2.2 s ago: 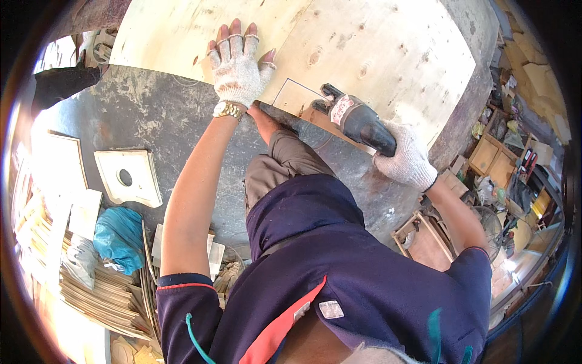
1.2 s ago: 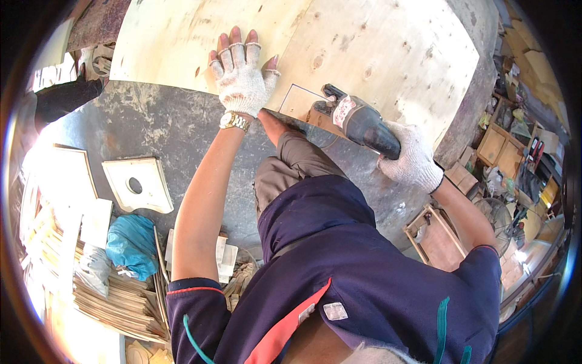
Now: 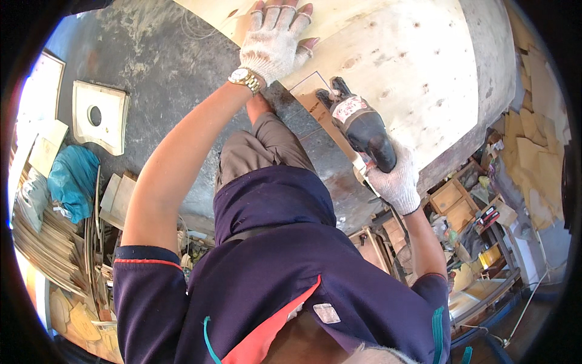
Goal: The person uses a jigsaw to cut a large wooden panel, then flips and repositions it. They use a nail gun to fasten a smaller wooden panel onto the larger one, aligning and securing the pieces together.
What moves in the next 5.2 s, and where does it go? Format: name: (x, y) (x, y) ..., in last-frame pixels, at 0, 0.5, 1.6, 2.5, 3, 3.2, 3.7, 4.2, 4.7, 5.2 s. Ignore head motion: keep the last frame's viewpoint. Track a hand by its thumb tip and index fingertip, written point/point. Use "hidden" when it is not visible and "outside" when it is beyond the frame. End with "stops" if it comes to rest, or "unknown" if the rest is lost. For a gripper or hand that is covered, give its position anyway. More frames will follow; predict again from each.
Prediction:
cordless jigsaw: (360, 126) (355, 123) (363, 118) (361, 114) (358, 110) (357, 111) (354, 107) (353, 104) (349, 100) (358, 112)
left hand: (310, 42)/(309, 5) (310, 43)/(309, 6) (313, 34)/(311, 3) (313, 39)/(305, 5) (311, 39)/(305, 5) (308, 35)/(308, 6) (304, 32)/(310, 6) (304, 35)/(308, 4) (305, 31)/(313, 4) (299, 33)/(305, 3)
right hand: (373, 161)/(378, 137) (367, 161)/(371, 133) (373, 153)/(374, 140) (375, 149)/(372, 134) (371, 147)/(370, 131) (368, 147)/(368, 131) (366, 145)/(365, 129) (365, 141)/(365, 126) (362, 137)/(362, 123) (377, 153)/(379, 132)

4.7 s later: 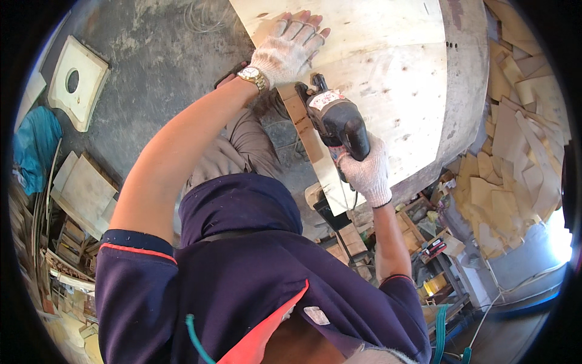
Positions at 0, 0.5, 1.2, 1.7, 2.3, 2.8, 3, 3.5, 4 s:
cordless jigsaw: (335, 119) (343, 130) (279, 252) (233, 184) (262, 132) stops
narrow plywood strip: (315, 153) (315, 153) (315, 153) (314, 160) (307, 166) stops
left hand: (310, 50)/(327, 30) (304, 51)/(321, 26) (315, 40)/(338, 24) (292, 145)/(300, 154) (273, 134)/(283, 137) (268, 134)/(278, 139) (273, 135)/(281, 141) (271, 134)/(278, 141) (273, 133)/(282, 138)
right hand: (341, 153)/(342, 141) (353, 168)/(356, 151) (265, 270)/(267, 265) (200, 206)/(208, 201) (231, 152)/(242, 148) (234, 151)/(241, 149) (234, 150)/(242, 150) (233, 151)/(242, 147) (232, 149)/(246, 144)

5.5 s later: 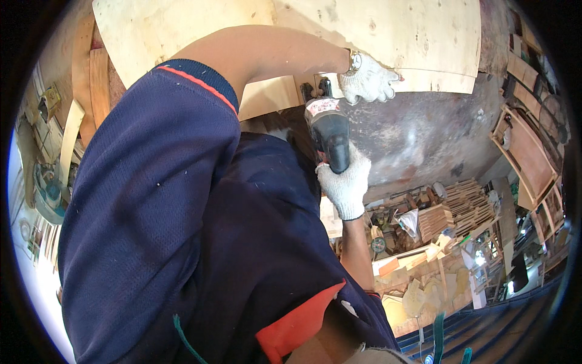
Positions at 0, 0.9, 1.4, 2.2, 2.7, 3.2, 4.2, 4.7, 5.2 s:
cordless jigsaw: (327, 126) (328, 121) (327, 118) (327, 112) (324, 109) (331, 138) (333, 200) (363, 186) (423, 170)
narrow plywood strip: (406, 81) (406, 80) (406, 81) (406, 81) (404, 79) (402, 75) (306, 63) (468, 106) hidden
left hand: (352, 101)/(359, 90) (351, 99)/(360, 90) (351, 100)/(359, 90) (350, 105)/(359, 93) (349, 99)/(358, 92) (340, 88)/(353, 85) (315, 57)/(314, 60) (454, 88)/(458, 87) (519, 98)/(515, 99)
right hand: (325, 163)/(330, 147) (326, 157)/(331, 142) (324, 155)/(329, 138) (321, 149)/(329, 134) (318, 142)/(328, 127) (323, 164)/(331, 150) (333, 205)/(331, 205) (359, 188)/(355, 190) (422, 174)/(418, 172)

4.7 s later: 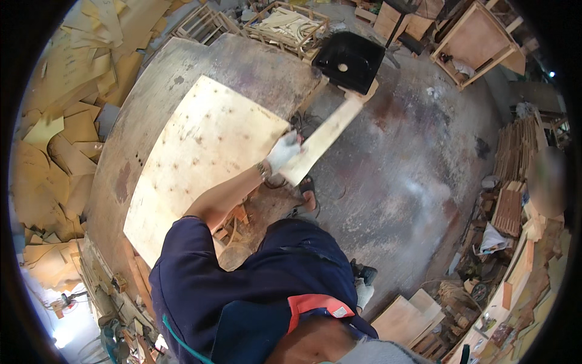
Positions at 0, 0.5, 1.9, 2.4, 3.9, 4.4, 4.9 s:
cordless jigsaw: (363, 273) (383, 212) (312, 77) (318, 81) (326, 85) (325, 61) (315, 50)
left hand: (300, 146)/(301, 141) (328, 65)/(336, 69) (297, 181)/(301, 185) (292, 142)/(288, 149) (298, 114)/(290, 124) (272, 87)/(255, 94) (262, 82)/(244, 87)
right hand: (358, 278)/(359, 282) (383, 217)/(381, 219) (319, 72)/(316, 72) (325, 74)/(327, 75) (330, 79)/(329, 80) (336, 60)/(338, 56) (326, 48)/(328, 47)

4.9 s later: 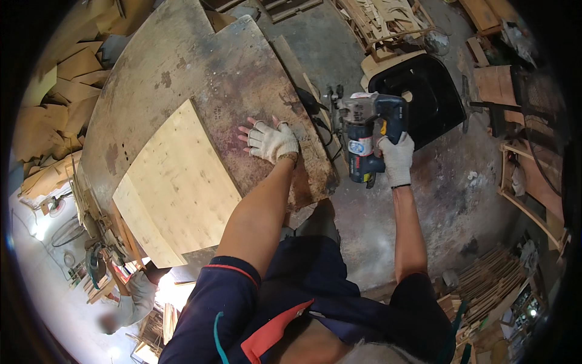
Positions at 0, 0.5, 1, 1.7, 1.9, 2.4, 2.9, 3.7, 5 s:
cordless jigsaw: (366, 127) (349, 101) (355, 138) (336, 127) (339, 128) hidden hidden hidden hidden
large knotty plywood panel: (175, 187) (175, 187) (175, 187) (175, 187) (175, 187) (175, 187) (175, 187) (177, 194) (186, 182)
right hand: (380, 138)/(384, 137) (363, 106)/(364, 105) (369, 140)/(369, 133) (339, 123)/(336, 119) (338, 120)/(335, 117) (330, 106)/(324, 106) (311, 179)/(316, 167) (275, 183)/(288, 177) (198, 257)/(207, 247)

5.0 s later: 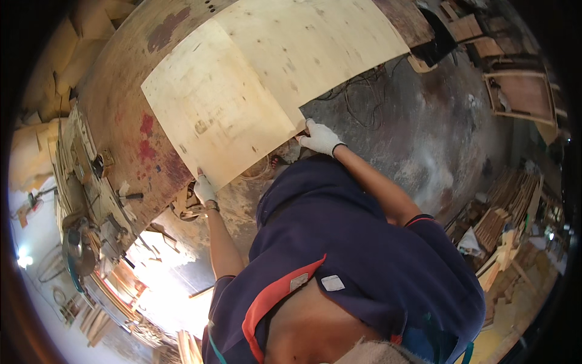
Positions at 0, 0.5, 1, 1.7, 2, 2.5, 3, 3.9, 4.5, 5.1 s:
large knotty plywood panel: (259, 73) (265, 83) (262, 82) (262, 80) (263, 79) (263, 76) (248, 83) (157, 77) (149, 76) (149, 76)
large pale plywood panel: hidden hidden hidden hidden hidden hidden hidden (284, 64) (273, 72) (298, 85)
left hand: (198, 168)/(209, 180) (221, 177)/(231, 189) (227, 183)/(236, 192) (226, 189)/(233, 193) (227, 189)/(231, 192) (232, 190)/(233, 193) (216, 185)/(226, 188) (180, 157)/(188, 145) (221, 181)/(235, 185) (259, 204)/(269, 191)
right hand: (299, 139)/(309, 127) (312, 139)/(329, 124) (312, 116)/(325, 111) (355, 70)/(348, 76) (327, 104)/(327, 109) (316, 125)/(324, 121) (311, 115)/(327, 113) (248, 115)/(258, 102) (311, 135)/(308, 141) (375, 91)/(372, 106)

